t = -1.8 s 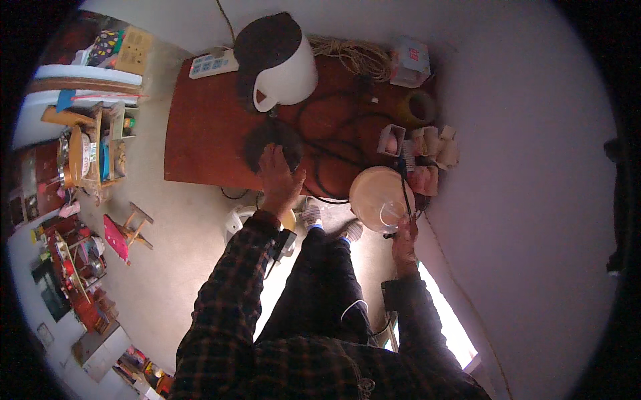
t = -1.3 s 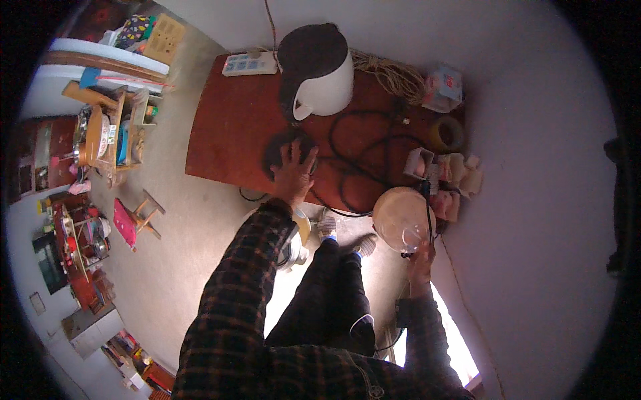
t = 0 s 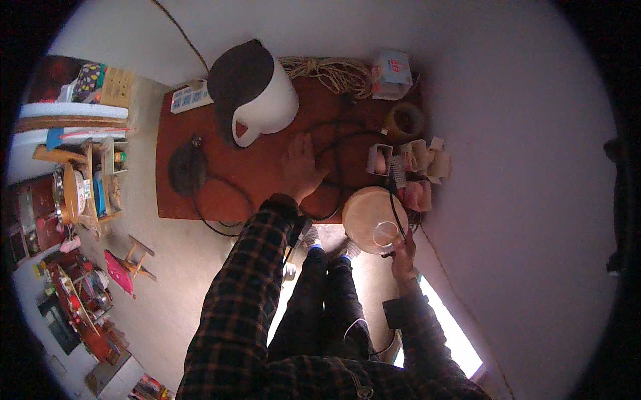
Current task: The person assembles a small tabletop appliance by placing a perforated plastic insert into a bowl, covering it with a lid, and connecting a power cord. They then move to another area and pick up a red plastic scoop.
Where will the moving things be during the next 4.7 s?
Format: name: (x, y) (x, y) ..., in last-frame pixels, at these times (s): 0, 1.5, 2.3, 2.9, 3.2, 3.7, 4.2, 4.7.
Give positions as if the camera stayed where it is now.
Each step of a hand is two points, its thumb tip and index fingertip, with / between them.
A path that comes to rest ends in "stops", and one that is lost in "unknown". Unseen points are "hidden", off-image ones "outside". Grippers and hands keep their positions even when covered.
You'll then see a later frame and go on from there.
peach egg cooker with clear lid: (375, 219) (377, 216) (376, 215) (374, 214) (374, 216) (373, 220) (317, 166) (296, 108)
white electric kettle with black lid: (252, 92) (224, 118) (216, 126) stops
black egg cooker power cord: (396, 214) (398, 211) (398, 209) (395, 212) (394, 211) (389, 214) (324, 162) (312, 95)
thick black looped power cable: (335, 160) (331, 163) (331, 163) (337, 161) (336, 159) (324, 175) stops
left hand: (323, 167)/(305, 136) (216, 159)/(207, 157) (357, 218)/(351, 203) (328, 169)/(309, 148) (331, 180)/(317, 159) (365, 232)/(347, 199) (303, 186)/(283, 151) (281, 105)/(271, 97)
right hand: (397, 241)/(399, 218) (398, 234)/(399, 218) (396, 233)/(400, 216) (392, 233)/(401, 214) (393, 233)/(400, 212) (388, 241)/(401, 217) (331, 188)/(353, 152) (315, 112)/(319, 102)

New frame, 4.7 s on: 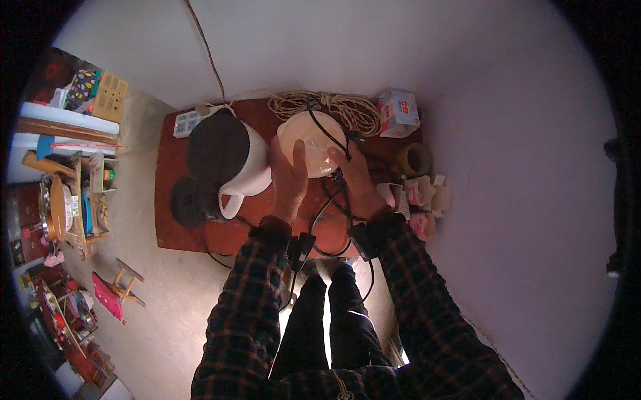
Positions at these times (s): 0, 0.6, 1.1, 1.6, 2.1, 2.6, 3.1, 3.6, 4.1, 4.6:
black egg cooker power cord: (327, 132) (333, 137) (331, 135) (354, 143) (360, 151) (361, 135) (337, 126) (308, 92) (290, 93) (306, 77)
left hand: (300, 141)/(286, 131) (304, 141)/(291, 144) (306, 141)/(294, 154) (307, 140)/(294, 152) (301, 165)/(297, 167) (308, 220)/(301, 216) (313, 215)/(307, 207) (322, 196)/(306, 165) (325, 196)/(310, 165) (288, 235)/(277, 224)
right hand: (331, 150)/(332, 138) (330, 150)/(331, 149) (336, 145)/(345, 155) (351, 140)/(353, 144) (358, 143)/(359, 144) (361, 128)/(367, 135) (332, 113)/(339, 125) (311, 109)/(317, 108) (295, 106)/(300, 99) (332, 94)/(334, 88)

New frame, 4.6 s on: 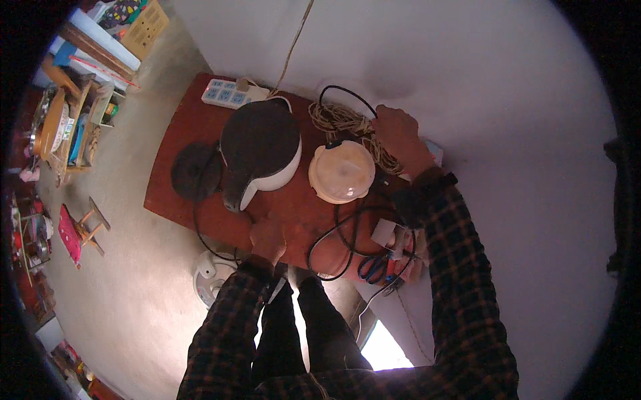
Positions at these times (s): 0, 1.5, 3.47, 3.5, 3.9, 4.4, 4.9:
black egg cooker power cord: (358, 97) (339, 85) (348, 60) (347, 63) (356, 74) (345, 92) (346, 92)
right hand: (375, 123)/(378, 117) (336, 115)/(341, 119) (377, 82)/(374, 70) (376, 83)/(374, 72) (341, 124)/(340, 113) (313, 129)/(310, 128) (294, 138)/(293, 134)

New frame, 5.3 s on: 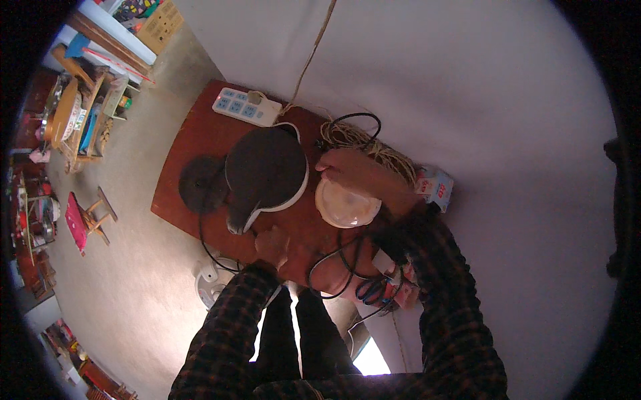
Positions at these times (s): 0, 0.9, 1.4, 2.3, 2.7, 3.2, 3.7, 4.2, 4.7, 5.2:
thick black looped power cable: (347, 260) (347, 260) (347, 260) (347, 260) (347, 260) (350, 250) (353, 242) (363, 237) (361, 228) (366, 229)
left hand: (281, 250)/(279, 241) (280, 250)/(274, 240) (277, 254)/(276, 241) (276, 252)/(275, 239) (276, 252)/(274, 236) (274, 251)/(269, 233) stops
right hand: (328, 173)/(323, 166) (340, 157)/(344, 152) (364, 175)/(371, 165) (346, 180)/(340, 184) (378, 216)/(378, 215) (336, 256)/(338, 237) (338, 249)/(344, 235) (344, 239)/(356, 223) (351, 234)/(369, 217) (343, 239)/(357, 220)

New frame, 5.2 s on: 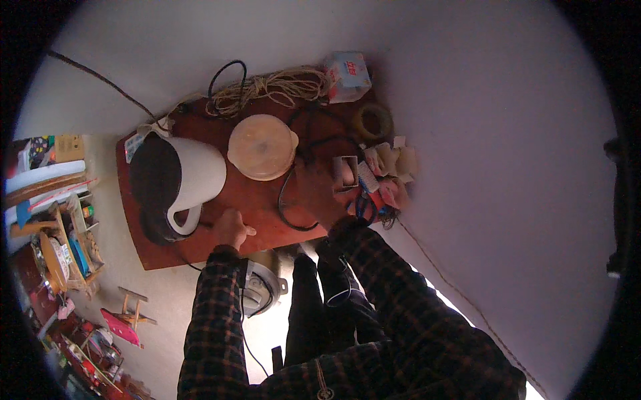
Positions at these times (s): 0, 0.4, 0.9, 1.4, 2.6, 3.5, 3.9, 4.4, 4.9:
peach egg cooker with clear lid: (262, 147) (262, 147) (262, 147) (262, 147) (262, 147) (262, 147) (260, 141) (261, 129) (246, 135)
thick black looped power cable: (306, 158) (308, 167) (313, 174) (328, 166) (322, 159) (317, 179) stops
right hand: (299, 181)/(297, 156) (284, 191)/(287, 171) (294, 190)/(288, 170) (309, 180)/(305, 162) (317, 164)/(314, 148) (284, 179)/(285, 166) (255, 187)/(249, 173) (240, 181)/(236, 170) (254, 125)/(250, 98)

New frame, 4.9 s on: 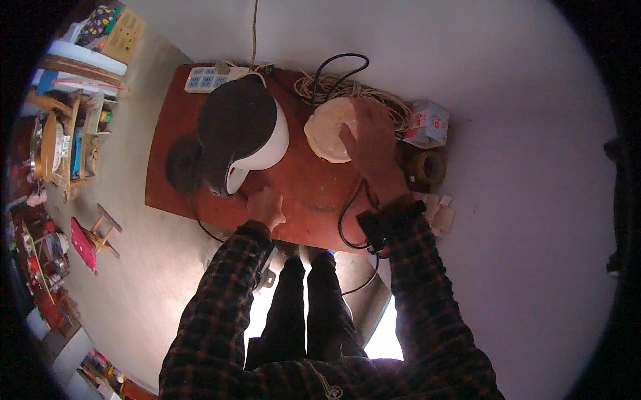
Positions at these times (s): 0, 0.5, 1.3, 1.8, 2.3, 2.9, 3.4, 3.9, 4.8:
white electric kettle with black lid: (243, 127) (243, 127) (243, 127) (264, 115) stops
left hand: (280, 217)/(275, 204) (278, 219)/(273, 205) (247, 184)/(212, 167) (270, 172)/(263, 169) (270, 178)/(257, 163) (247, 341)/(237, 336) (230, 349)/(230, 350) (226, 377)/(220, 374) (227, 374)/(223, 370)
right hand: (344, 125)/(354, 100) (338, 125)/(351, 96) (335, 268)/(336, 265) (333, 283)/(338, 278) (328, 287)/(334, 282) (344, 308)/(346, 305) (320, 327)/(323, 322) (293, 335)/(297, 331) (304, 323)/(308, 319)

